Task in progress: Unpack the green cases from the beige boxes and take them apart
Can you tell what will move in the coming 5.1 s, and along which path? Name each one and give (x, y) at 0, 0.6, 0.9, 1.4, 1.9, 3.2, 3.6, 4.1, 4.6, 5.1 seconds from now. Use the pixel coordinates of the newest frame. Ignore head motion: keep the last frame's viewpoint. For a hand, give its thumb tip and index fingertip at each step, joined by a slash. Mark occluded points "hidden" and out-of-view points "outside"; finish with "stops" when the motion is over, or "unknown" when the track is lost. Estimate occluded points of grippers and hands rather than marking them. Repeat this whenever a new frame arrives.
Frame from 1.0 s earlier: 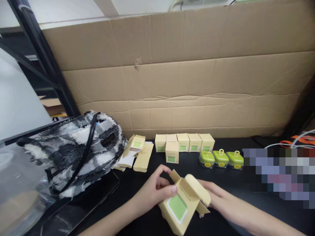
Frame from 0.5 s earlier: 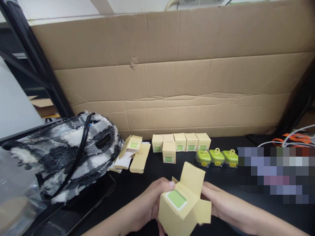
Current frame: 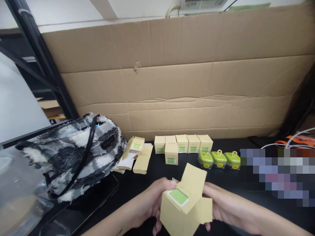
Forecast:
beige box with green label: (184, 203) (169, 165) (173, 172) (173, 175) (172, 189) (125, 146) stops
beige box with green label: (171, 153) (171, 153) (171, 153) (171, 153) (171, 153) (173, 169) (180, 186) stops
left hand: (176, 179)/(184, 200) (166, 166)/(158, 160) (170, 169)/(162, 168) (169, 171)/(166, 170) (176, 179)/(166, 167) (172, 184)/(160, 162) (173, 198)/(180, 178) (172, 199)/(177, 180) (173, 197)/(171, 177) (172, 191)/(166, 172)
right hand: (189, 183)/(180, 193) (194, 163)/(187, 154) (193, 187)/(179, 182) (191, 201)/(184, 202) (194, 219)/(175, 214) (181, 178)/(175, 171) (188, 196)/(177, 178) (189, 194)/(180, 181) (196, 205)/(181, 202) (192, 190)/(184, 177)

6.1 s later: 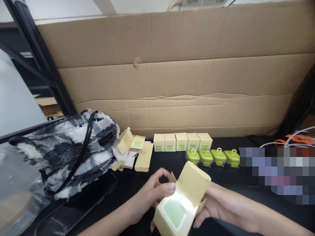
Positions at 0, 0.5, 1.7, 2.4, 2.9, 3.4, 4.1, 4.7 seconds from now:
beige box with green label: (181, 203) (178, 203) (174, 182) (172, 200) (138, 139) (143, 141) stops
beige box with green label: (205, 141) (205, 141) (205, 141) (205, 141) (205, 141) (205, 141) (202, 145) (192, 195)
left hand: (175, 185)/(172, 185) (167, 173)/(174, 193) (170, 174)/(182, 181) (176, 181)/(176, 176) (168, 183)/(175, 201) (174, 191)/(178, 201) (178, 194)/(178, 184) (192, 229)/(178, 174)
right hand: (190, 183)/(177, 191) (188, 181)/(182, 181) (202, 202)/(189, 200) (198, 226)/(177, 215) (142, 142)/(139, 140) (163, 138)/(159, 131) (201, 153)/(196, 132) (190, 214)/(195, 198)

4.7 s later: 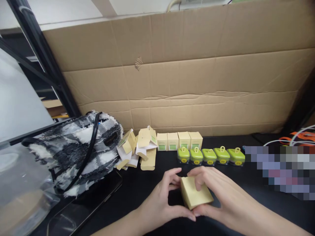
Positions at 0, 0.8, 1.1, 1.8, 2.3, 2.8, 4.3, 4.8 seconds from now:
beige box with green label: (196, 192) (192, 199) (190, 200) (186, 203) (198, 209) (202, 212) (185, 181) (139, 137)
green case with yellow loop: hidden hidden (190, 193) (189, 166) (189, 150) (170, 156) hidden (170, 156)
left hand: (197, 224)/(182, 172) (187, 226)/(187, 182) (185, 217)/(174, 185) (179, 178)/(191, 209) (193, 233)/(176, 189) outside/(179, 196) (162, 167)/(184, 177) (169, 181)/(178, 188)
right hand: (195, 210)/(200, 195) (205, 224)/(190, 191) (201, 220)/(195, 190) (193, 189)/(182, 197) (188, 154)/(186, 140) (166, 162)/(165, 153) (200, 183)/(182, 174) (140, 140)/(131, 132)

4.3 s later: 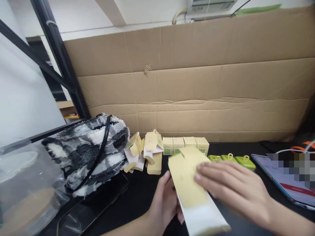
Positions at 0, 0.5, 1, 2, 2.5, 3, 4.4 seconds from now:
beige box with green label: (194, 187) (146, 140) stops
beige box with green label: (202, 145) (202, 145) (201, 143) (207, 206) (207, 205) (204, 213) (206, 199)
green case with yellow loop: hidden hidden hidden hidden hidden (203, 214) (220, 181)
left hand: (169, 171)/(192, 183) (176, 185)/(186, 194) (183, 186)/(190, 199) outside/(197, 187) (208, 235)/(195, 184) outside/(188, 197) (202, 221)/(186, 190)
right hand: (211, 189)/(191, 179) (147, 142)/(139, 135) (195, 141)/(193, 136) (210, 223)/(196, 197) (210, 220)/(198, 194) (223, 226)/(197, 208) (213, 169)/(202, 167)

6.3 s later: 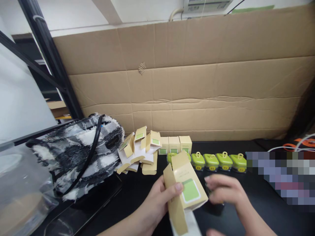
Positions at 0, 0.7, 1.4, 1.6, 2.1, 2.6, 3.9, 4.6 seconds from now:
beige box with green label: (184, 189) (196, 156) (132, 142) stops
green case with yellow loop: (213, 195) (213, 195) (213, 195) (213, 195) (203, 213) (205, 214) (204, 216) (204, 220)
left hand: (182, 183)/(181, 175) (172, 188)/(187, 200) (193, 204)/(192, 216) (196, 208)/(192, 217) outside/(191, 190) outside/(197, 199) outside/(196, 210) outside/(192, 196)
right hand: (210, 225)/(206, 199) (209, 156)/(204, 144) (148, 126)/(150, 122) (179, 161)/(176, 159) (205, 228)/(196, 201) (210, 198)/(202, 200) outside/(196, 215) outside/(191, 215)

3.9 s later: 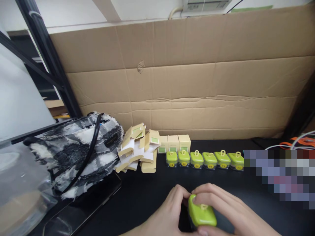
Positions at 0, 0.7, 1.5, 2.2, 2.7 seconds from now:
green case with yellow loop: (202, 212) (202, 216) (159, 153) (159, 158) (159, 159)
left hand: outside/(194, 206) outside/(190, 193) (196, 232)/(185, 202) (195, 230)/(186, 203) (193, 230)/(187, 204)
right hand: (199, 231)/(194, 211) outside/(189, 211) (155, 158)/(156, 151) (154, 162)/(154, 154) (178, 138)/(176, 133)

